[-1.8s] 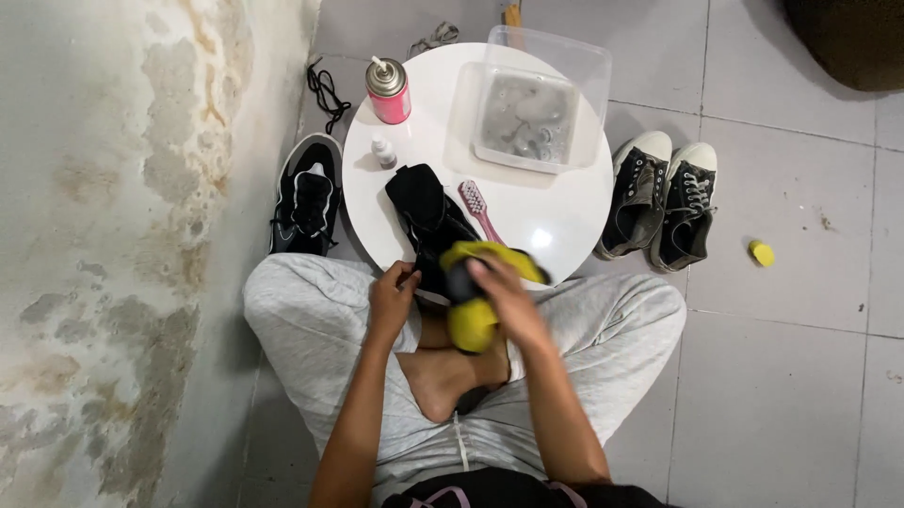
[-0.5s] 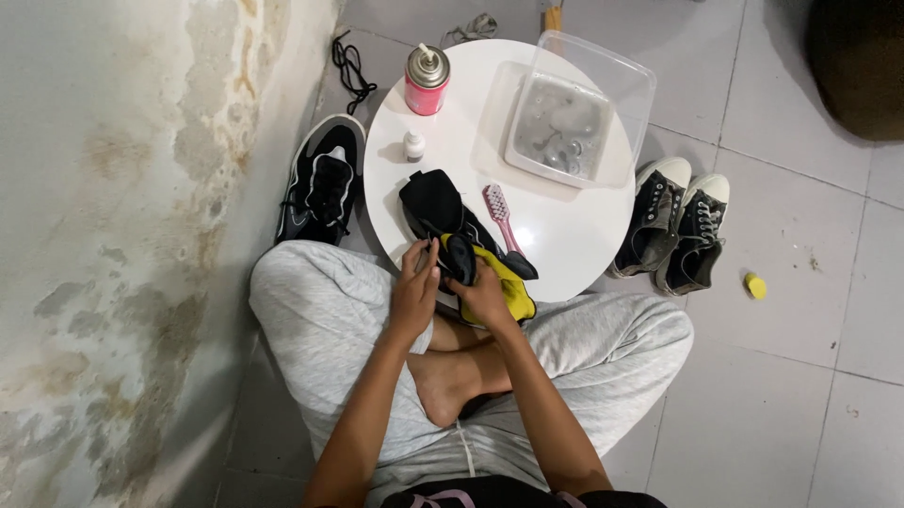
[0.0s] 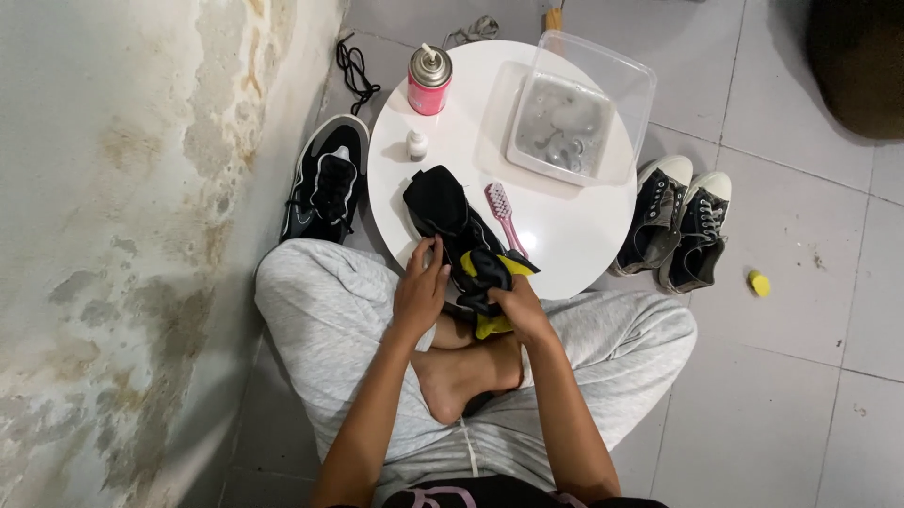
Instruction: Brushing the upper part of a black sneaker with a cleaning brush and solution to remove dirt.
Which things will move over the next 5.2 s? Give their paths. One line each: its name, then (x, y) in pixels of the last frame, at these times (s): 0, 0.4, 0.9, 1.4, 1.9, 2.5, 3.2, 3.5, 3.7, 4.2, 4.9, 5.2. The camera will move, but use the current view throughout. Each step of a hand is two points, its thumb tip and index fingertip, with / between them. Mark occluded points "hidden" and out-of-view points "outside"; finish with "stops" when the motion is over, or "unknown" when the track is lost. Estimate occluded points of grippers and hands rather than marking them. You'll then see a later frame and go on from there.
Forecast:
black sneaker with white trim: (453, 234) (453, 234) (453, 234) (453, 234) (453, 234) (453, 234) (485, 264) (480, 254) (477, 256) (512, 264) (520, 258) (504, 269)
yellow and dark gray cloth: (493, 285) (487, 280) (495, 286) (499, 291) (536, 290) (594, 212) (590, 230) stops
pink cleaning brush: (504, 217) (504, 217) (504, 217) (504, 217) (504, 217) (504, 217) (513, 221) (527, 240) (534, 246) (628, 154) (586, 121) (572, 142)
left hand: (447, 265)/(441, 236) (456, 276)/(450, 237) (460, 274)/(449, 236) (458, 271)/(453, 240) (458, 271)/(456, 238) (475, 297)/(458, 277) (483, 286)/(487, 274) (526, 265)/(488, 237) (509, 261)/(494, 233) (492, 300)/(511, 296) (452, 242)/(476, 254) (439, 284)/(460, 287)
right hand: (487, 296)/(493, 286) (459, 265)/(466, 257) (464, 279)/(465, 281) (470, 267)/(473, 261) (555, 275)/(563, 284) (595, 233)/(658, 201) (513, 239)/(528, 218) (519, 253)/(529, 237) (531, 271)/(536, 251) (633, 186)/(636, 156) (596, 145)/(591, 121) (591, 155)/(573, 144)

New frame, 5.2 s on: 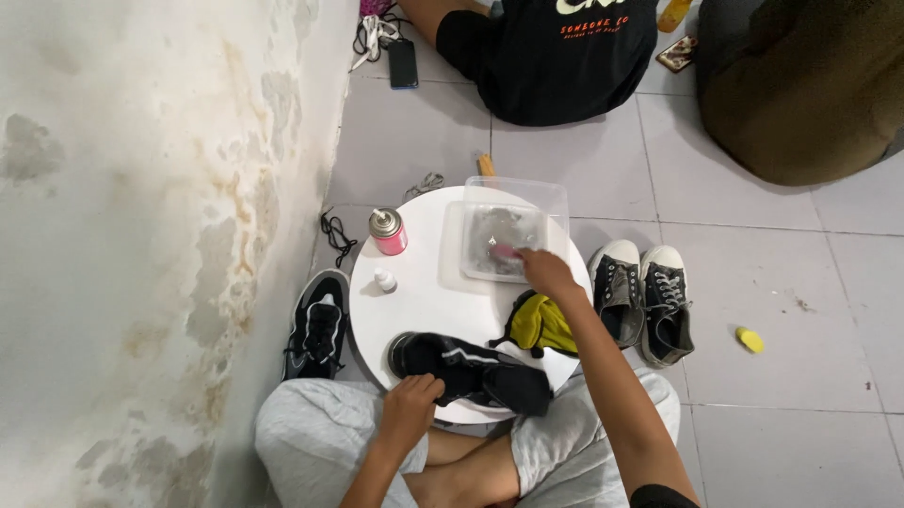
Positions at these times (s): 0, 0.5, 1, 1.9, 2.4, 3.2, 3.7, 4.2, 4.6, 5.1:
pink cleaning brush: (510, 253) (540, 263) (464, 390) (462, 409) (462, 408) (465, 403) (473, 403) (427, 387) (452, 393) (474, 398)
left hand: (417, 400)/(435, 399) (441, 418)/(448, 401) (438, 413)/(437, 396) (413, 405)/(385, 369) (415, 414)/(387, 376) (418, 408)/(385, 369) (420, 405)/(387, 369) (417, 406)/(386, 369) (417, 405)/(385, 370) (418, 402)/(382, 361)
right hand: (529, 259)/(515, 253) (553, 289)/(546, 270) (476, 397)/(470, 392) (486, 419)/(473, 409) (486, 421)/(473, 415) (482, 416)/(473, 405) (491, 419)/(479, 406) (436, 400)/(427, 388) (471, 407)/(457, 395) (493, 409)/(482, 397)

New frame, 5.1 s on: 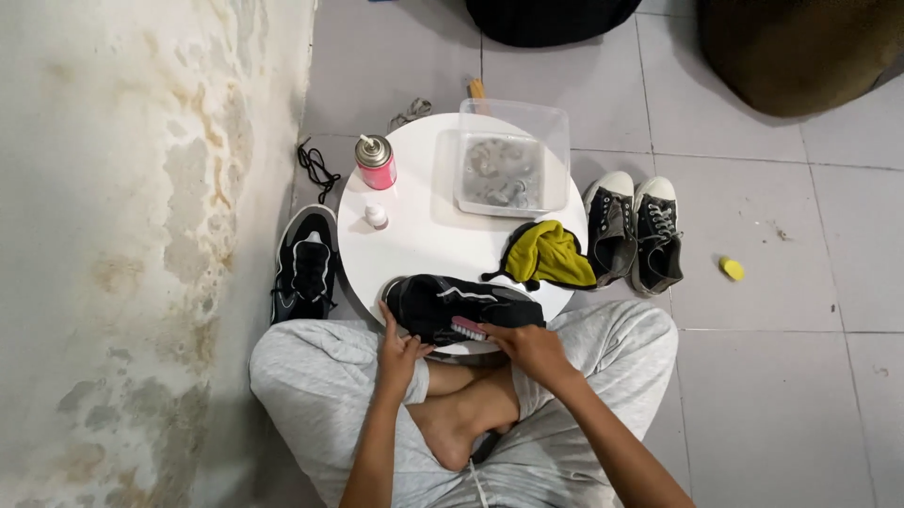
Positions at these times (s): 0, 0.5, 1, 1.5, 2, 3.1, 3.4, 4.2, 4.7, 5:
pink cleaning brush: (475, 329) (430, 323) (426, 317) (437, 319) (460, 323) (467, 323) (420, 313) (473, 322) (426, 319) (467, 321)
right hand: (494, 339)/(482, 328) (448, 337)/(438, 324) (437, 328)/(421, 309) (458, 331)/(427, 311) (477, 332)/(467, 319) (451, 318)/(460, 303) (425, 327)/(412, 299) (493, 337)/(480, 320) (441, 337)/(427, 317) (480, 327)/(458, 311)

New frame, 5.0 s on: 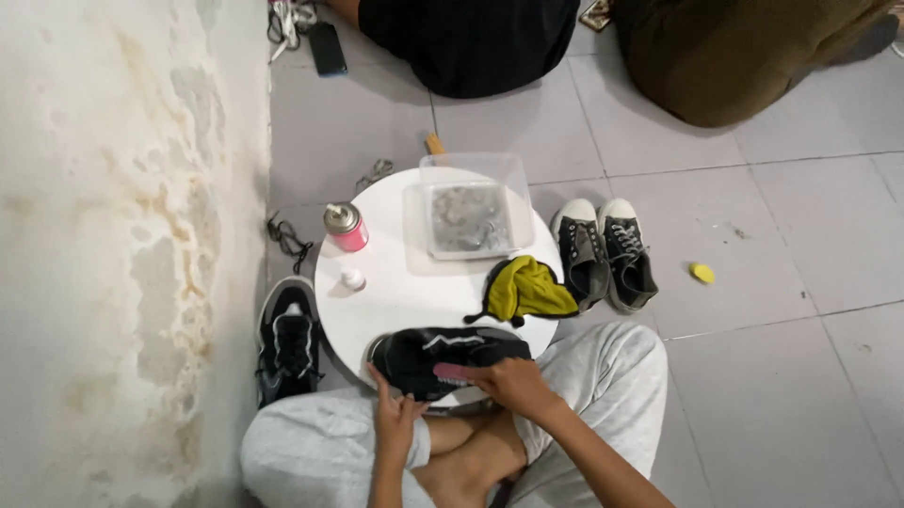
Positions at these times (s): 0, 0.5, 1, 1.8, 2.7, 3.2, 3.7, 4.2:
pink cleaning brush: (458, 373) (467, 376) (420, 379) (466, 380) (417, 375) (440, 376) (466, 380) (456, 378)
right hand: (472, 376)/(447, 365) (487, 385)/(471, 371) (445, 395)/(416, 375) (479, 388)/(482, 388) (433, 388)/(428, 379) (452, 384)/(445, 378) (477, 386)/(473, 384) (477, 390)/(467, 385)

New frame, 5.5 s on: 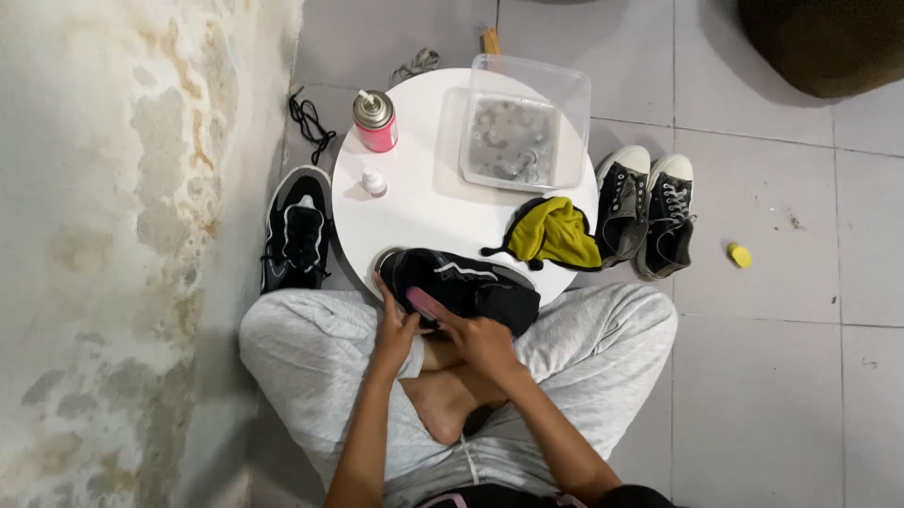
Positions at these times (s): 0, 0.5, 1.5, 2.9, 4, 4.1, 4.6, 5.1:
yellow and dark gray cloth: (551, 234) (551, 234) (551, 234) (593, 262) (460, 302) (460, 302) (460, 297) (571, 226)
pink cleaning brush: (429, 306) (418, 293) (524, 282) (482, 224) stops
left hand: (417, 315)/(375, 273) (424, 316)/(381, 274) (413, 312)/(374, 281) (419, 315)/(389, 278) (402, 310)/(396, 283) (402, 310)/(397, 284) (409, 313)/(409, 287) (420, 314)/(424, 292)
right hand: (442, 324)/(438, 316) (421, 304)/(409, 287) (529, 304)/(527, 288) (632, 270)/(629, 268) (411, 305)/(415, 286) (419, 301)/(419, 297) (410, 287)/(426, 296) (602, 208)/(590, 227)

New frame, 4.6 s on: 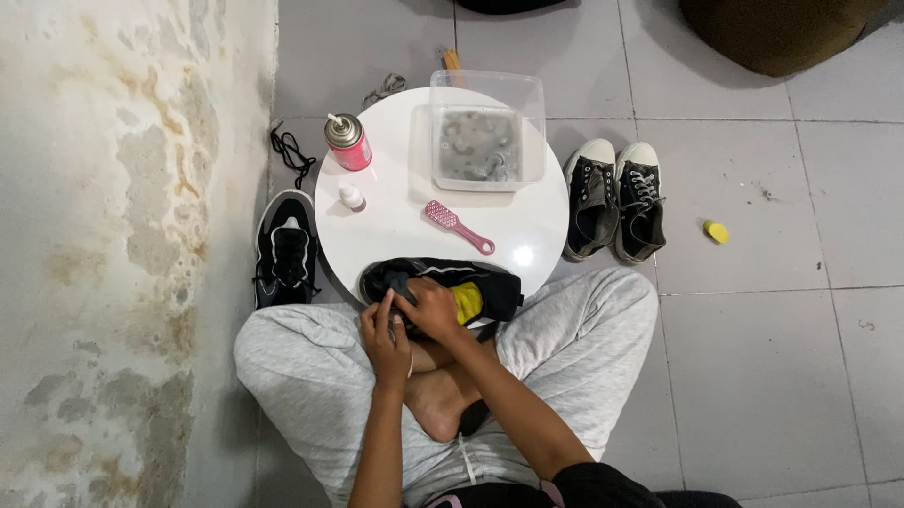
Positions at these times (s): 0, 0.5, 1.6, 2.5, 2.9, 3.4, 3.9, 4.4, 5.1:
black sneaker with white trim: (441, 292) (441, 291) (441, 291) (441, 291) (441, 291) (436, 291) (433, 292) (407, 268) (411, 267)
yellow and dark gray cloth: (445, 299) (545, 221) (522, 227) stops
pink cleaning brush: (458, 226) (458, 226) (459, 126) (504, 176) (549, 205) (543, 240) (540, 271) (514, 248) (466, 242)
left hand: (394, 316)/(391, 291) (406, 317)/(406, 294) (419, 313)/(419, 302) (422, 315)/(417, 302) (457, 335)/(454, 316) (446, 286)/(443, 286) (468, 289)/(445, 273) (399, 255)/(398, 251) (426, 261)/(412, 264)
right hand: (393, 292)/(409, 299) (565, 197)/(558, 216) (484, 146)/(469, 121) (529, 210)/(516, 184) (558, 234)/(562, 211) (559, 256)/(546, 262) (540, 295)/(537, 286) (514, 260)/(506, 274) (469, 253)/(478, 259)

